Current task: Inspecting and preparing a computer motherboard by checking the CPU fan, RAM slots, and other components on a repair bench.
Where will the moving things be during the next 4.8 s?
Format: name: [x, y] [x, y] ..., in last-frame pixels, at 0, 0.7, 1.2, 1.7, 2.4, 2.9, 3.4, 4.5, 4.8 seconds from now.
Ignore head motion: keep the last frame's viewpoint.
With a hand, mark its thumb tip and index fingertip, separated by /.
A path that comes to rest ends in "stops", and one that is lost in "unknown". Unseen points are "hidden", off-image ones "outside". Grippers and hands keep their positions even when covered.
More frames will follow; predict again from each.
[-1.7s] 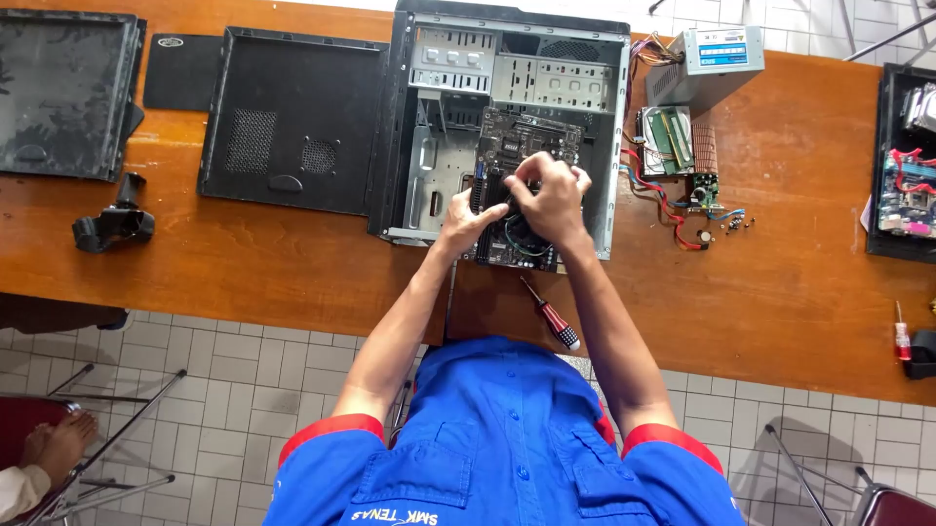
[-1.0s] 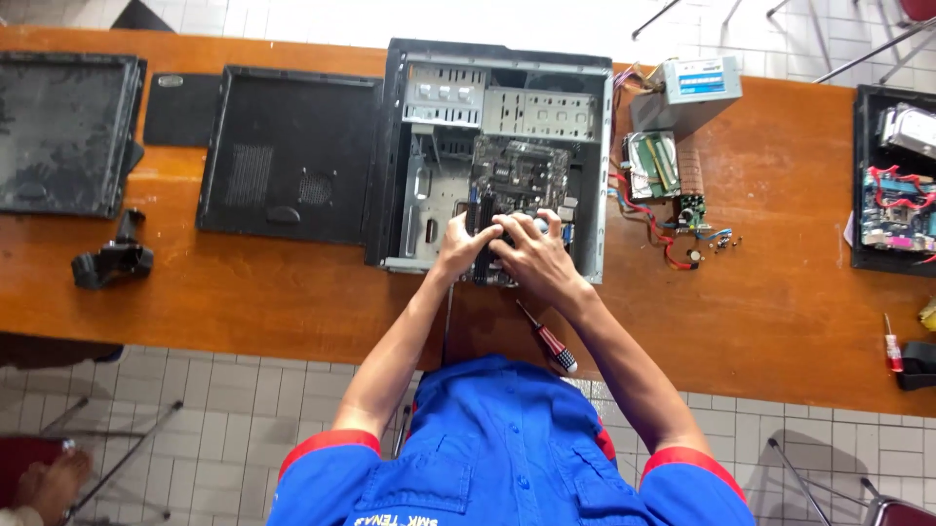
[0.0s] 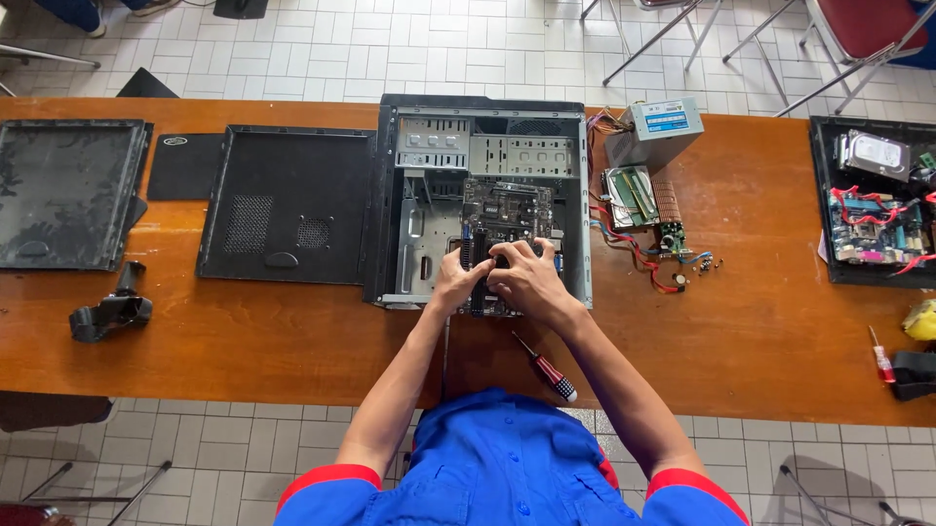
black motherboard with CPU fan: [506, 245] [506, 252] [536, 231] [539, 225] [541, 231] [538, 233] [536, 240] [526, 256] [524, 259]
left hand: [495, 258]/[481, 263] [491, 263]/[477, 269] [505, 289]/[495, 244] [497, 290]/[484, 243] [501, 296]/[490, 243] [494, 288]/[480, 246] [502, 292]/[487, 250] [496, 306]/[485, 262] [488, 313]/[480, 268]
right hand: [497, 288]/[498, 284] [540, 257]/[583, 219] [568, 282]/[573, 256] [597, 301]/[579, 242] [559, 302]/[574, 258] [571, 303]/[576, 255] [556, 301]/[567, 263] [543, 325]/[559, 274] [535, 333]/[556, 280]

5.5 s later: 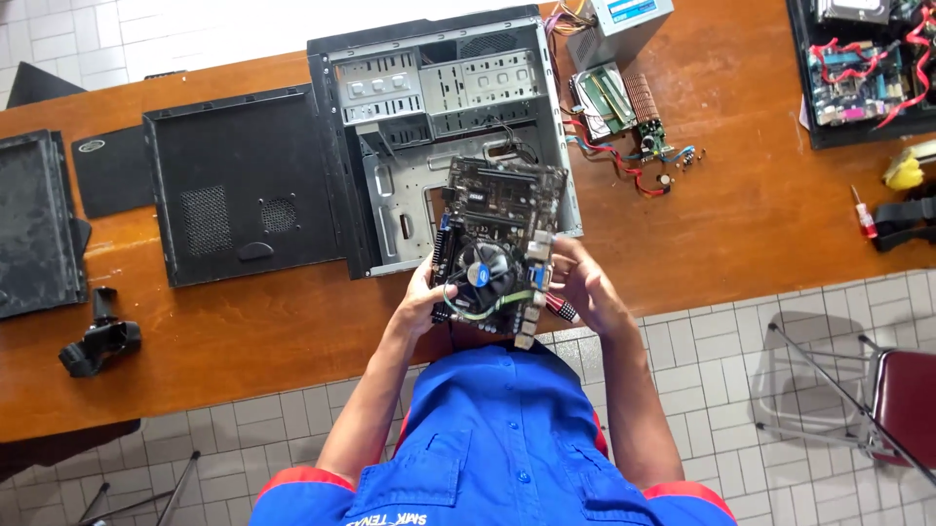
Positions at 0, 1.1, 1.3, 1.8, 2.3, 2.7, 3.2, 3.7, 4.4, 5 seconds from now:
black motherboard with CPU fan: [497, 248] [559, 193] [546, 222] [535, 207] [521, 222] [515, 243] [503, 258] [535, 269] [525, 265] [515, 280]
left hand: [463, 290]/[459, 245] [508, 245]/[495, 217] [474, 244]/[475, 217] [472, 246]/[476, 232] [480, 233]/[467, 221] [499, 254]/[451, 217] [476, 269]/[438, 237] [521, 268]/[469, 209] [515, 263]/[462, 213] [506, 275]/[462, 234]
right hand: [603, 278]/[545, 238] [661, 188]/[634, 184] [670, 195]/[603, 194] [614, 221]/[598, 212] [585, 256]/[580, 236] [579, 268]/[568, 247] [562, 269]/[556, 264] [493, 267]/[501, 256] [537, 210]/[525, 196] [566, 196]/[569, 170]

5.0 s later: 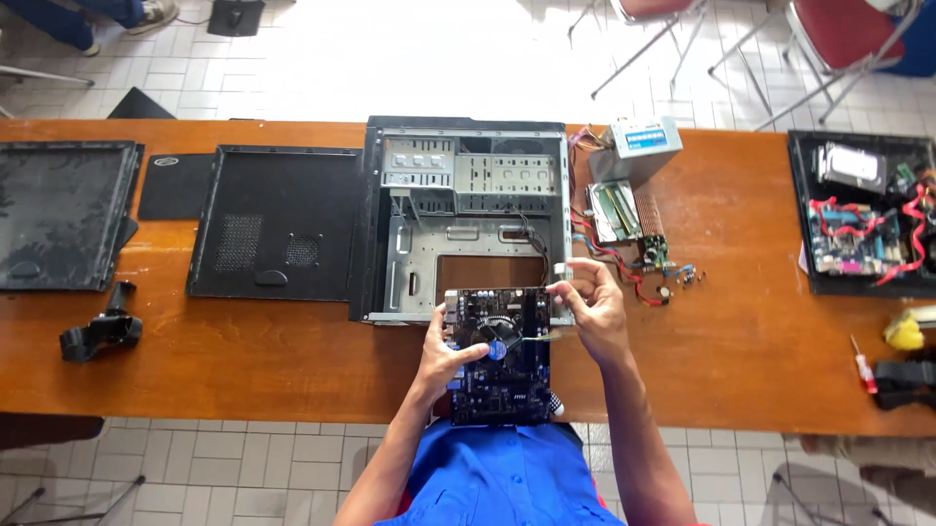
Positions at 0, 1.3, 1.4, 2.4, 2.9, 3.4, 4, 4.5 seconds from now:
black motherboard with CPU fan: [500, 355] [511, 322] [508, 316] [501, 312] [503, 314] [503, 315] [504, 312] [509, 327]
left hand: [491, 348]/[460, 301] [505, 326]/[474, 284] [508, 321]/[472, 278] [507, 334]/[463, 290] [508, 336]/[465, 292] [506, 337]/[466, 293] [508, 349]/[462, 305] [515, 366]/[469, 320]
right hand: [558, 284]/[565, 262] [548, 280]/[549, 270] [542, 284]/[543, 278] [548, 265]/[547, 263] [538, 266]/[536, 264] [537, 269]/[536, 267] [538, 280]/[540, 250] [547, 304]/[560, 293]

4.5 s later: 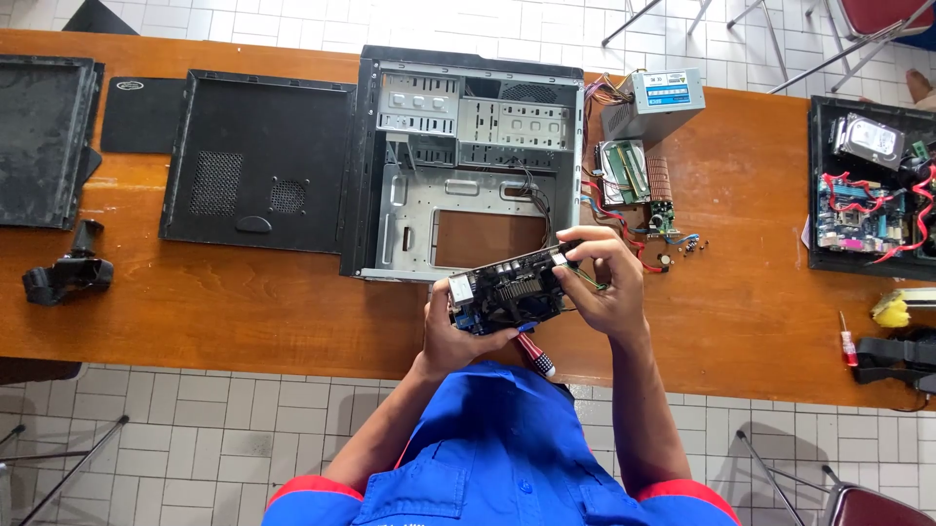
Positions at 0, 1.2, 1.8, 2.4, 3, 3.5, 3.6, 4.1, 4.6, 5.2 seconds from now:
black motherboard with CPU fan: [512, 291] [506, 319] [504, 321] stops
left hand: [514, 330]/[468, 281] [501, 305]/[472, 270] [500, 306]/[471, 269] [496, 313]/[471, 269] stops
right hand: [556, 268]/[570, 258] [528, 253]/[527, 248] [523, 248]/[522, 244] [527, 251]/[524, 249] [528, 251]/[525, 254] [529, 255]/[533, 249] [524, 257]/[525, 246] [523, 260]/[530, 257] [528, 260]/[539, 258] [539, 259]/[536, 261]

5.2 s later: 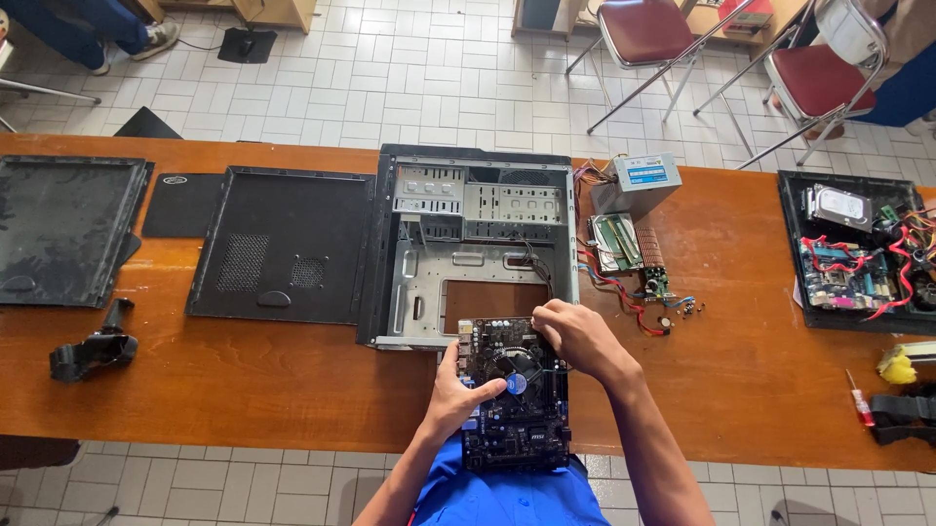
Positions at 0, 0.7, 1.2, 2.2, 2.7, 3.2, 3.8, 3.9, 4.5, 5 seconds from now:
black motherboard with CPU fan: [513, 393] [512, 392] [511, 392] [502, 324] [502, 323] [506, 338] [512, 346] [511, 347] [515, 353] [507, 342]
left hand: [507, 381]/[482, 342] [496, 392]/[481, 341] [495, 387]/[480, 341] [468, 336]/[444, 287] [477, 334]/[452, 284] [491, 350]/[466, 290] [491, 350]/[471, 298] [489, 349]/[470, 299] [485, 348]/[469, 306] [487, 335]/[469, 306]
right hand: [544, 326]/[542, 329] [540, 343]/[537, 315] [550, 359]/[561, 355] [576, 265]/[591, 245] [540, 300]/[534, 295] [535, 300]/[532, 295] [517, 301]/[517, 295] [517, 297]/[516, 296] [522, 302]/[524, 294] [525, 316]/[512, 291]

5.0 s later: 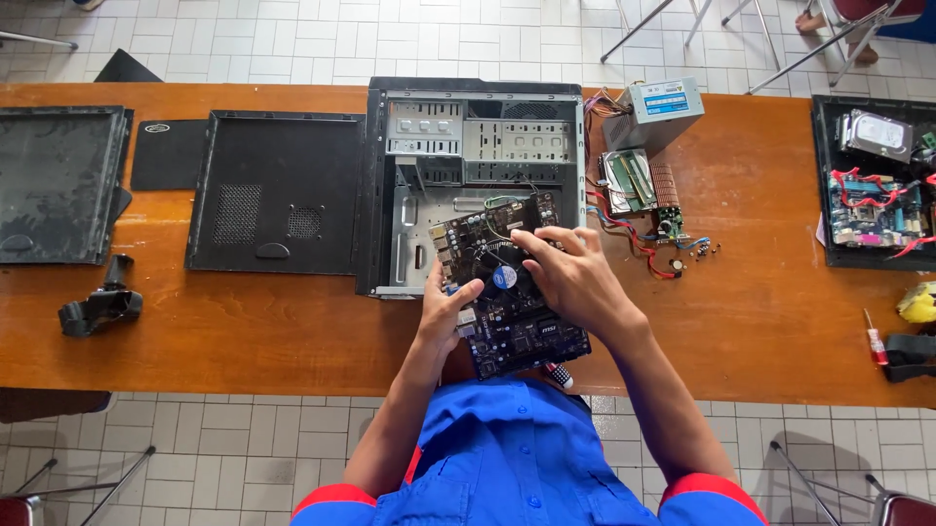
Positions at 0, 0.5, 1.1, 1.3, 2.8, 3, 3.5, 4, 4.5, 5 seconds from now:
left hand: [489, 279]/[470, 250] [473, 274]/[463, 263] [465, 255]/[452, 249] [464, 244]/[454, 243] [514, 231]/[510, 205] [499, 238]/[500, 206] [511, 236]/[506, 234] stops
right hand: [528, 258]/[514, 232] [529, 237]/[536, 226] [527, 235]/[527, 240] [525, 235]/[524, 240] [514, 240]/[521, 243] [515, 242]/[522, 242] [509, 243]/[512, 237] [512, 247]/[513, 241] stops

